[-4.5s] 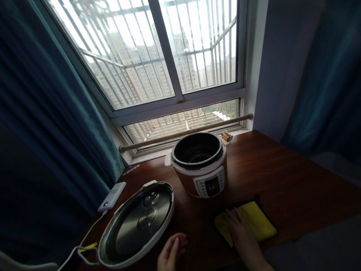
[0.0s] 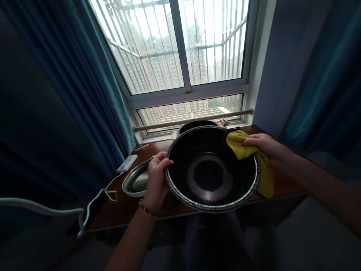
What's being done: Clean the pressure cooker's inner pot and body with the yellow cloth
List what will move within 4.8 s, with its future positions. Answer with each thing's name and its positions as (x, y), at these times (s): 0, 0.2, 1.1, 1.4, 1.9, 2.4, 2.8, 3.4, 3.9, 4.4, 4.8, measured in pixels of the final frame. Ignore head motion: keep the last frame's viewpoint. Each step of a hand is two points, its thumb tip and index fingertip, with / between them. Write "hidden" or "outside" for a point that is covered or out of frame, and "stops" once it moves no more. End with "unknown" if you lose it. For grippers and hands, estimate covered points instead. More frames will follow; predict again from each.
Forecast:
yellow cloth: (248, 152) (243, 154) (227, 158) (226, 158) (232, 161) (231, 164) (232, 162) (225, 180) (224, 185) (227, 178) (220, 159)
black inner pot: (212, 169) (212, 183) (205, 169) (204, 169) (210, 173) (210, 175) (210, 174) (208, 173) stops
left hand: (174, 161)/(172, 159) (177, 176)/(174, 173) (180, 167)/(178, 167) (181, 166)/(178, 167) (186, 171)/(184, 171) (186, 173)/(184, 173) (186, 171)/(184, 173) (201, 191)/(206, 188) (199, 190)/(204, 189) (199, 191)/(204, 188) (198, 189)/(204, 193)

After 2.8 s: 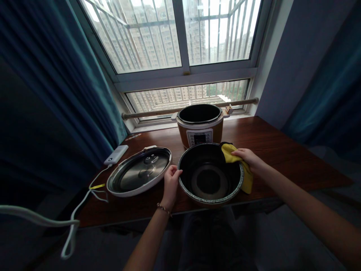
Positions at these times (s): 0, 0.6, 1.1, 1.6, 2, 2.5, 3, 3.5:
yellow cloth: (236, 160) (230, 185) (228, 190) (232, 181) (222, 156) (205, 154) (227, 160) (232, 181)
left hand: (182, 170)/(180, 172) (199, 197)/(206, 192) (197, 195)/(203, 194) (197, 196)/(204, 193) (196, 195)/(203, 199) stops
right hand: (231, 154)/(231, 154) (232, 188)/(229, 185) (210, 199)/(214, 202) (229, 188)/(236, 191) (221, 156)/(220, 153) (206, 151)/(205, 154) (231, 158)/(228, 157) (220, 190)/(228, 194)

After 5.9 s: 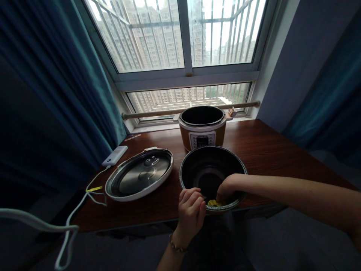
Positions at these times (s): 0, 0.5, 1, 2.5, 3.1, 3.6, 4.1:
yellow cloth: (214, 202) hidden hidden (201, 207) (193, 189) (195, 172) (200, 161)
left hand: (202, 202)/(206, 205) (202, 202)/(206, 206) (202, 202)/(206, 205) (195, 209)/(193, 210) (202, 201)/(203, 204) (192, 167)/(188, 174) (193, 155)/(196, 153)

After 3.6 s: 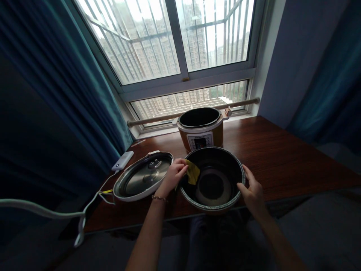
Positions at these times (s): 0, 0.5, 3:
yellow cloth: (191, 172) (198, 161) (178, 189)
left hand: (188, 167)/(185, 173) (190, 156)/(193, 154) (193, 192)/(196, 195)

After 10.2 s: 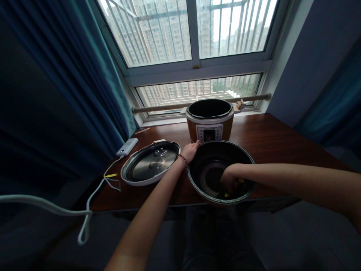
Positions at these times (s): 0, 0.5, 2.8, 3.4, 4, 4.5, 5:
yellow cloth: (235, 185) (234, 171) hidden (209, 191) (206, 154) (203, 154) (198, 177)
right hand: (229, 194)/(224, 191) (233, 175)/(234, 174) (255, 165)/(251, 156) stops

